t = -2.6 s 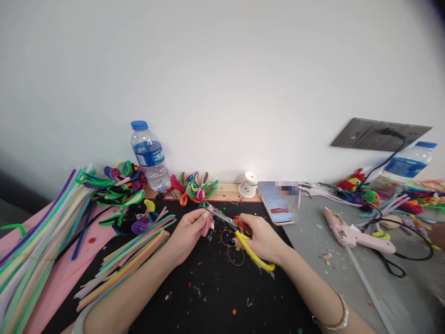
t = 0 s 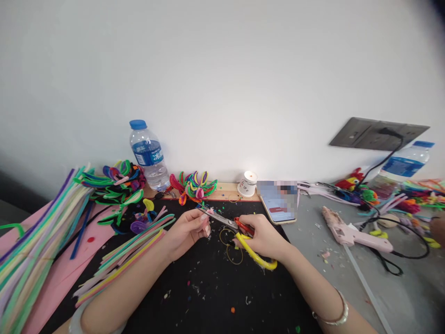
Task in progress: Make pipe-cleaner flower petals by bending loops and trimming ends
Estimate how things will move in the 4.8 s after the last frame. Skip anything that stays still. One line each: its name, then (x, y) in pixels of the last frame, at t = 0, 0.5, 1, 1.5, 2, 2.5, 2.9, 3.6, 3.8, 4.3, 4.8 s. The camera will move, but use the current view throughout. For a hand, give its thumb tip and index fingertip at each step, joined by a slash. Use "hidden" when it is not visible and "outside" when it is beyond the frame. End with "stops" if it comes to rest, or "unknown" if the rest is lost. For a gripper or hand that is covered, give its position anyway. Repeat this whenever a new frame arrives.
scissors with red and yellow handles: (235, 225) (235, 222) (232, 226) (233, 224) (233, 237) (233, 225) (237, 218) (233, 220) stops
small pink pipe-cleaner petal: (207, 221) (205, 213) (203, 214) (206, 217) (205, 240) (207, 227) (205, 211) (200, 207) (202, 212) (203, 216) (204, 220)
left hand: (208, 217)/(208, 221) (214, 218)/(209, 209) (203, 214)/(207, 214) (209, 213)/(209, 218) (209, 236)/(205, 243) (207, 228)/(209, 226) (205, 207)/(207, 209) (199, 205)/(204, 209) (202, 205)/(204, 213) (205, 206)/(205, 218) (208, 209)/(206, 221)
right hand: (235, 241)/(251, 234) (235, 235)/(250, 233) (230, 239)/(247, 239) (234, 238)/(249, 235) (237, 251)/(245, 240) (235, 249)/(236, 226) (237, 230)/(245, 223) (231, 234)/(246, 231) (231, 236)/(245, 232) stops

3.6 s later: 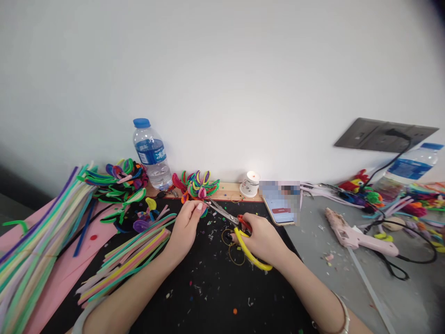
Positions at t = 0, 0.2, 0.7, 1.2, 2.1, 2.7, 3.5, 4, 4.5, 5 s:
scissors with red and yellow handles: (235, 221) (235, 222) (234, 224) (234, 224) (237, 227) (236, 219) (240, 221) (248, 209) (242, 212) (234, 224)
small pink pipe-cleaner petal: (202, 207) (205, 213) (205, 216) (207, 220) (207, 218) (208, 220) (211, 225) (217, 225) (214, 229) (208, 224)
left hand: (202, 205)/(207, 209) (204, 205)/(207, 213) (208, 207)/(208, 218) (211, 209)/(209, 221) (211, 218)/(207, 226) (211, 212)/(213, 220) (215, 216)/(215, 224) (221, 219)/(223, 224) (219, 217)/(221, 223) (211, 212)/(212, 220)
right hand: (234, 235)/(248, 232) (233, 236)/(248, 233) (232, 238)/(248, 235) (232, 238)/(248, 235) (239, 242)/(253, 236) (236, 239)/(243, 223) (238, 234)/(248, 226) (249, 218)/(257, 222) (235, 229)/(246, 223) (232, 241)/(242, 231)

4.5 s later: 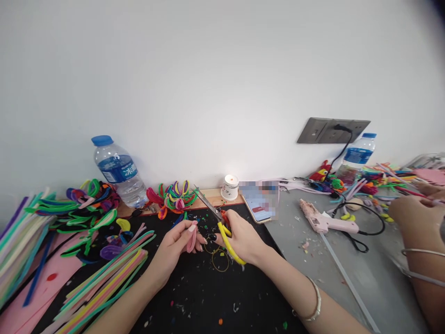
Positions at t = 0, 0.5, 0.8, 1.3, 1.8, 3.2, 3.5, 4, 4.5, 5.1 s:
scissors with red and yellow handles: (220, 217) (213, 230) (212, 229) (214, 230) (220, 221) (224, 214) stops
small pink pipe-cleaner petal: (192, 239) (185, 235) (187, 237) (187, 237) (187, 234) (208, 236) (209, 234) (208, 235) (206, 244) (204, 247)
left hand: (196, 226)/(200, 232) (187, 223)/(189, 230) (189, 225)/(190, 231) (189, 225)/(190, 231) (190, 224)/(193, 226) (206, 239)/(210, 243) (206, 238)/(210, 242) (205, 239)/(208, 243) (205, 239)/(205, 250) (204, 238)/(204, 253)
right hand: (215, 235)/(226, 227) (213, 248)/(222, 235) (211, 248)/(223, 236) (216, 243)/(226, 236) (218, 232)/(230, 231) (213, 232)/(213, 238) (212, 232)/(214, 238) (213, 234)/(214, 239) (212, 237)/(213, 244) (212, 238)/(214, 245)

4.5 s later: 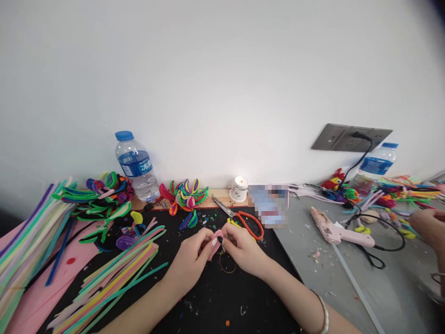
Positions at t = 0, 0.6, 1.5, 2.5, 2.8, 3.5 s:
small pink pipe-cleaner petal: (216, 243) (214, 247) (222, 241) (231, 233) (228, 239) (223, 245)
left hand: (216, 239)/(215, 250) (215, 237)/(214, 252) (223, 246)/(223, 257) (224, 246)/(222, 261) (225, 247)/(222, 264) (226, 249)/(217, 268)
right hand: (222, 237)/(223, 244) (222, 238)/(224, 245) (229, 232)/(236, 245) (224, 234)/(229, 250) (222, 237)/(232, 254) (226, 233)/(225, 250)

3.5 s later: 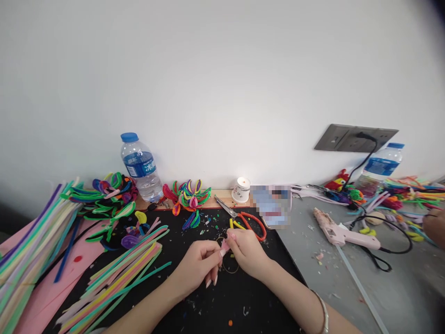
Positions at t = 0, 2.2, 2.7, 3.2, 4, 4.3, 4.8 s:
small pink pipe-cleaner petal: (225, 246) (211, 204) stops
pink pipe cleaner: hidden hidden hidden (156, 230) (211, 247) (204, 276) (206, 279)
pink pipe cleaner: hidden hidden hidden hidden (209, 250) (191, 292) (196, 300)
left hand: (228, 250)/(219, 269) (158, 248)/(147, 259) unknown
right hand: (228, 233)/(227, 251) (231, 226)/(226, 235) (231, 226)/(227, 237) (231, 226)/(225, 235) (227, 237)/(228, 249) (222, 242)/(230, 254) (220, 246)/(227, 256)

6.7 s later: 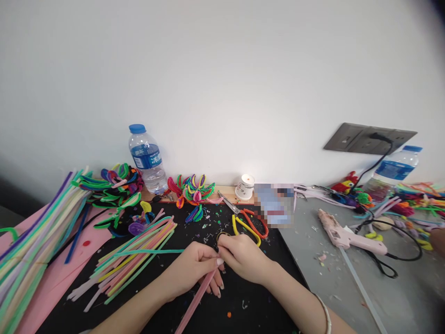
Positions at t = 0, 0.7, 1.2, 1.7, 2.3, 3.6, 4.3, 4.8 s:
pink pipe cleaner: (209, 276) (207, 277) (206, 278) (207, 273) (208, 268) (220, 249) (214, 247) (208, 229)
pink pipe cleaner: (199, 297) (195, 292) (195, 294) (195, 291) (196, 287) (192, 271) stops
left hand: (223, 260)/(222, 274) (224, 261)/(221, 277) (224, 263)/(220, 274) (225, 258)/(220, 277) (225, 251)/(221, 267) (225, 254)/(227, 259) (222, 248)/(218, 261) (204, 226)/(206, 241)
right hand: (221, 248)/(224, 256) (222, 246)/(228, 258) (222, 247)/(229, 256) (221, 245)/(228, 255) (220, 243)/(228, 253) (231, 223)/(233, 232) (232, 224)/(232, 229) (227, 235)/(219, 233)

